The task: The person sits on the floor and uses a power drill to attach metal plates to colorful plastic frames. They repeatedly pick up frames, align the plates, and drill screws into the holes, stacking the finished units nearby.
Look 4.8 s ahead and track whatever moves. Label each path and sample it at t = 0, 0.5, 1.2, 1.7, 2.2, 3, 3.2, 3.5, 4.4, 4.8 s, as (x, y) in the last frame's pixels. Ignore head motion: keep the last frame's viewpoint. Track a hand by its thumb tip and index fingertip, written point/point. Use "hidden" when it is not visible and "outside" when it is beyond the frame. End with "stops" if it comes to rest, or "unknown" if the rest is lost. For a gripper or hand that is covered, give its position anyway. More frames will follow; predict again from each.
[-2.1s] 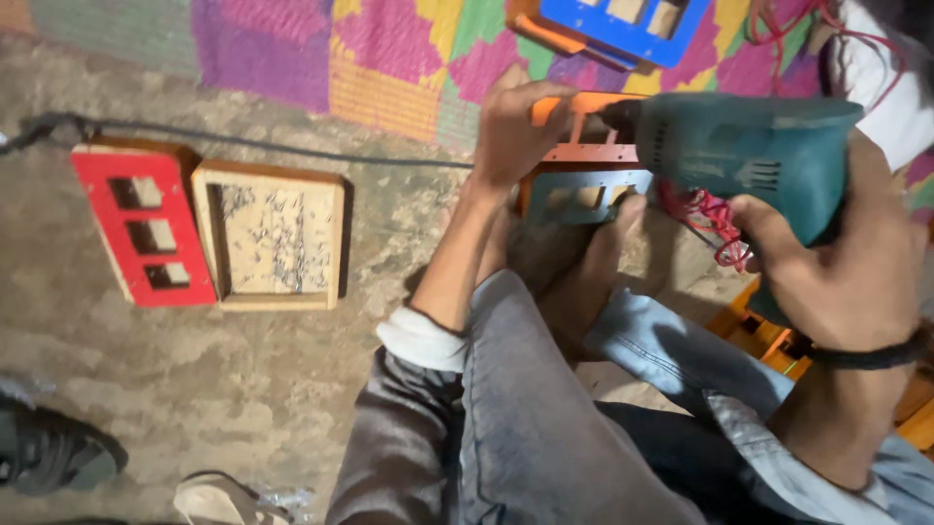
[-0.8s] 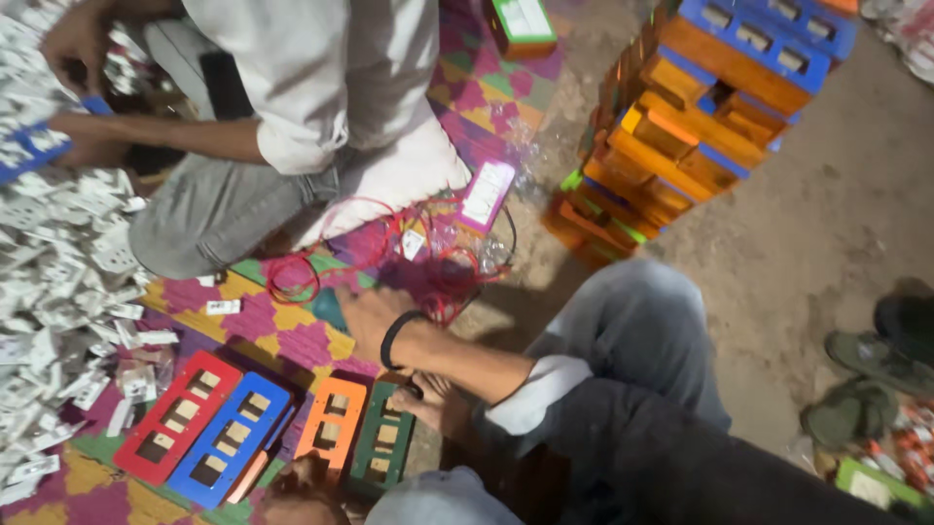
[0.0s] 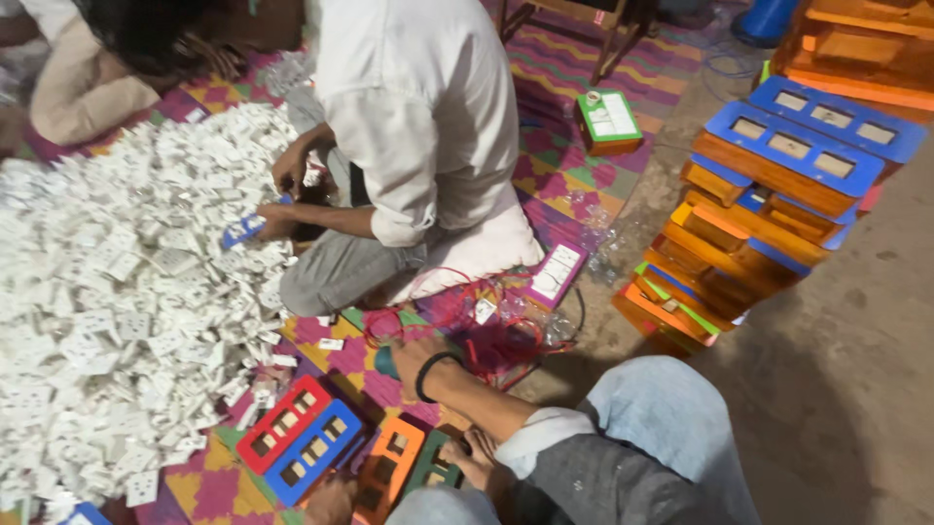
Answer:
teal power drill: (388, 360) (396, 355) (399, 348) (412, 347) (415, 354) (424, 341) stops
left hand: (352, 476)/(354, 472) (354, 461)/(355, 458) (370, 482)/(361, 495) (358, 484)/(362, 486) (357, 472)/(359, 471) (355, 460)/(368, 462) (355, 456)/(370, 461) (358, 458)/(371, 463) (372, 462)/(374, 471) outside
right hand: (410, 389)/(405, 343) (419, 381)/(410, 341) (421, 369)/(411, 335) (432, 362)/(426, 331) (432, 363)/(418, 317) (443, 346)/(436, 302) (443, 346)/(435, 302) (443, 348)/(435, 304) (445, 346)/(434, 308) (444, 339)/(443, 321)

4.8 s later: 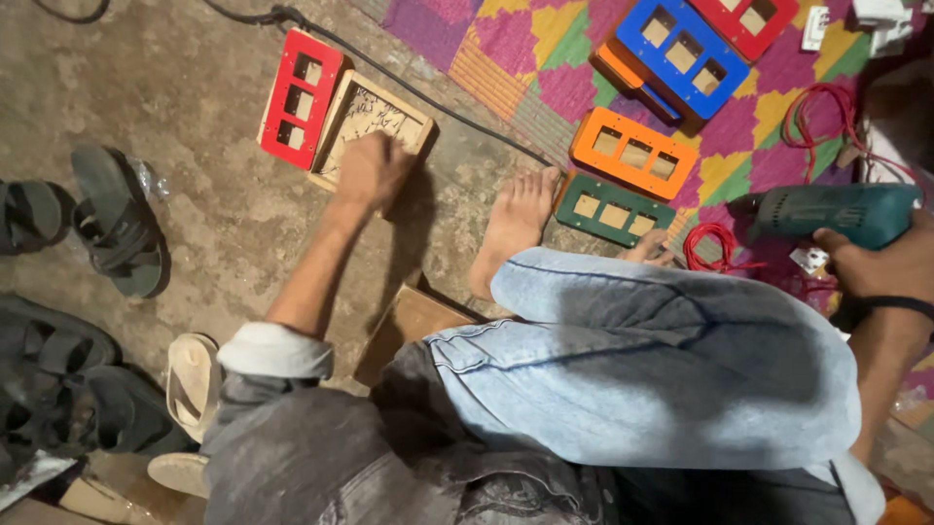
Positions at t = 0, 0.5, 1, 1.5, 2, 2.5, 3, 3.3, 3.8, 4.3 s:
teal power drill: (835, 214) (828, 219) (823, 219) (820, 217) (738, 253) (684, 279) (662, 303) stops
orange-faced three-slot frame: (633, 153) (633, 153) (635, 159) (685, 28) outside outside outside (703, 7) stops
dark green three-slot frame: (614, 214) (614, 214) (627, 218) (779, 69) (777, 15) (732, 32) (738, 36) (748, 57) stops
blue-faced three-slot frame: outside outside outside outside outside outside outside outside outside (585, 207)
blue-faced three-slot frame: outside outside outside outside outside outside outside outside outside (625, 159)
left hand: (407, 149)/(393, 156) (587, 235)/(623, 160) (606, 249)/(663, 175) (765, 142)/outside (770, 63)/outside (742, 32)/outside outside (701, 16)/outside (541, 169)/(547, 139) (540, 197)/(542, 147)
right hand: (823, 236)/(851, 233) (813, 239)/(883, 231) (806, 242)/(878, 225) (804, 243)/(876, 229) (734, 302)/(787, 275) (707, 336)/(731, 317) outside outside (614, 290)/(700, 243) (587, 240)/(611, 174)

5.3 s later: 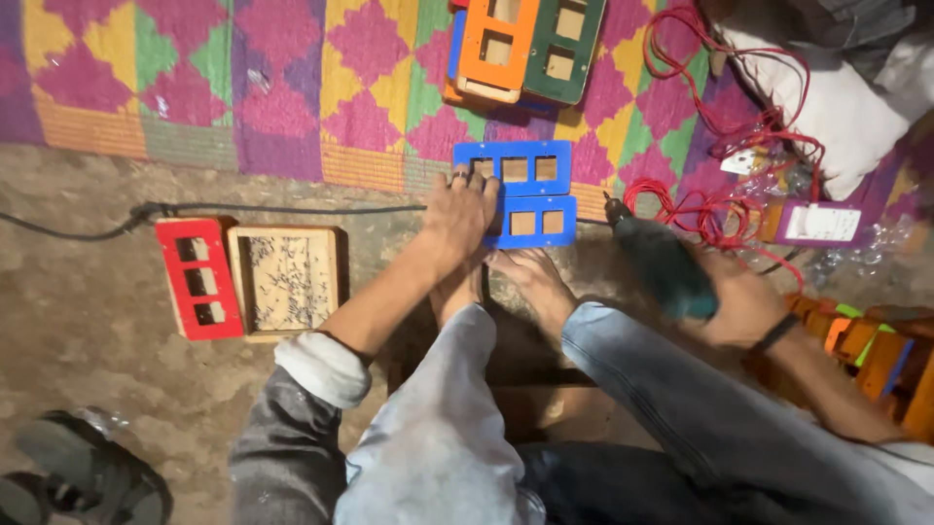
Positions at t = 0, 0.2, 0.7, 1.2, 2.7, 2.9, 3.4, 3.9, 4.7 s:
teal power drill: (664, 267) (691, 220) (701, 180) (689, 147) (721, 194) (700, 202) (682, 204) (720, 186) (717, 199)
left hand: (480, 215)/(488, 176) (519, 202)/(510, 151) (553, 158)/(551, 142) (549, 154)/(549, 140) (524, 157)/(529, 144) (524, 160)/(520, 159) (535, 185)/(545, 171) (552, 194)/(552, 189) (554, 179)/(555, 177)
right hand: (648, 310)/(662, 236) (707, 261)/(716, 216) (691, 217)/(730, 125) (659, 175)/(674, 110) (694, 230)/(701, 176) (672, 237)/(669, 184) (653, 240)/(655, 173) (691, 232)/(703, 168) (696, 238)/(700, 177)

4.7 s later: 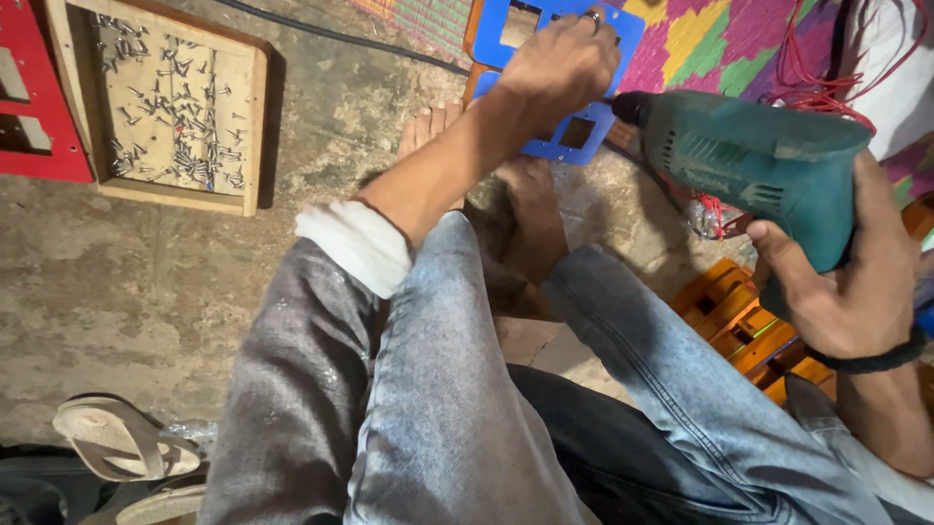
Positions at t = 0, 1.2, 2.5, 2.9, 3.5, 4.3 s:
teal power drill: (756, 160) (722, 174) (673, 242) (671, 243) (663, 238) (720, 257)
left hand: (590, 66)/(593, 64) (582, 97)/(606, 65) (578, 133)/(587, 121) (567, 139)/(586, 126) (575, 143)/(579, 135) (572, 155)/(570, 129)
right hand: (763, 224)/(813, 153) (728, 237)/(785, 156) (733, 293)/(724, 232) (731, 296)/(719, 234) (713, 289)/(704, 222) (764, 325)/(775, 231)

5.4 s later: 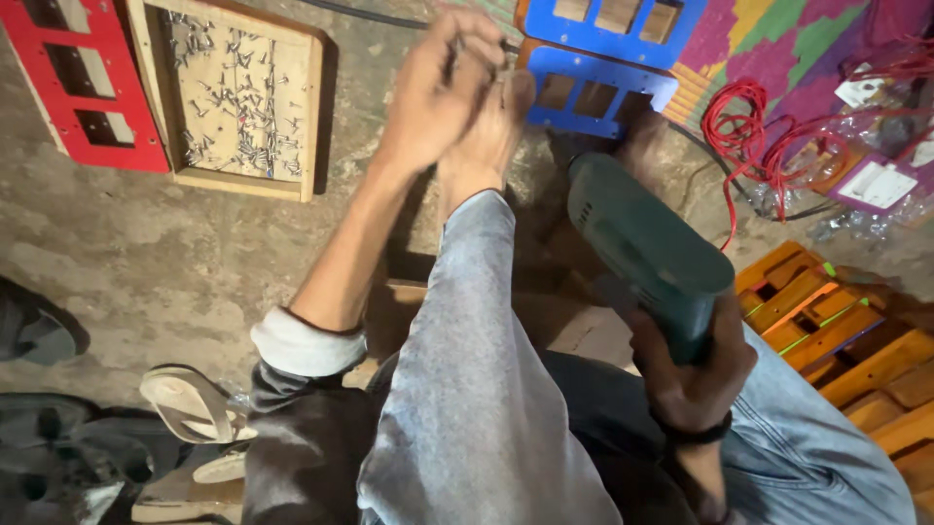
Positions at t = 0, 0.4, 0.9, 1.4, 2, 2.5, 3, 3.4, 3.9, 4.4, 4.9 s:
teal power drill: (652, 248) (658, 238) (648, 225) (604, 240) (705, 179) (715, 154) (724, 151) (727, 137) (723, 133) (785, 107) (733, 101)
left hand: (489, 58)/(499, 41) (540, 135)/(550, 95) (539, 133)/(550, 108) (541, 133)/(554, 117) (556, 80)/(546, 71) (553, 64)/(558, 45) (564, 62)/(558, 36) (577, 74)/(567, 35) (591, 58)/(587, 32) (568, 32)/(562, 31) (539, 16)/(529, 0)
right hand: (648, 320)/(693, 274) (649, 308)/(689, 262) (640, 300)/(687, 252) (609, 310)/(662, 254) (683, 250)/(744, 197) (694, 230)/(775, 157) (704, 225)/(780, 155) (714, 221)/(808, 138) (719, 216)/(805, 127) (762, 196)/(858, 95) (724, 189)/(805, 89)

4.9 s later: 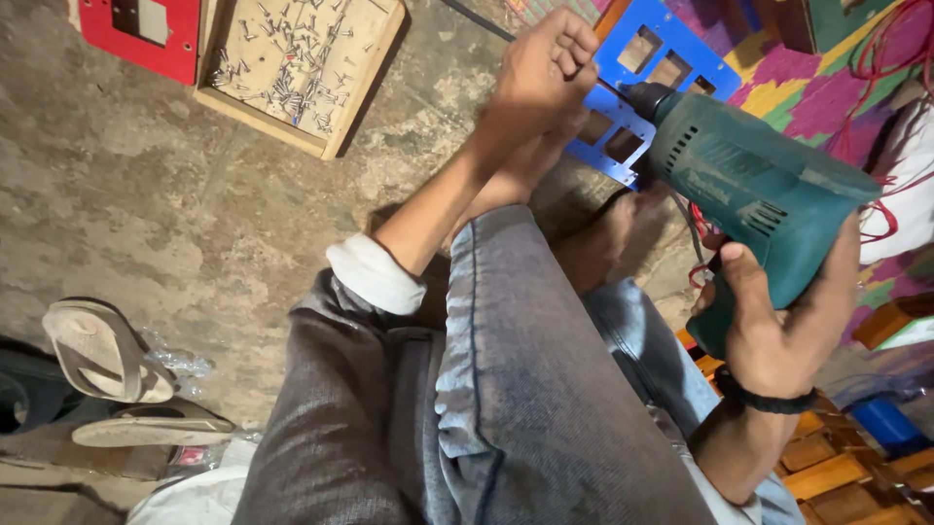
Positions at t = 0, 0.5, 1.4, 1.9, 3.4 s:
teal power drill: (759, 182) (750, 181) (818, 165) (841, 114) (890, 186)
blue-faced three-slot frame: (668, 70) (668, 70) (668, 70) (668, 70) (689, 69)
left hand: (591, 63)/(588, 46) (603, 68)/(599, 53) (622, 90)/(624, 77) outside (673, 36)/(681, 6)
right hand: (734, 252)/(816, 189) (724, 250)/(813, 191) (780, 234)/(886, 169) (800, 182)/(917, 115) (890, 257)/(867, 250)

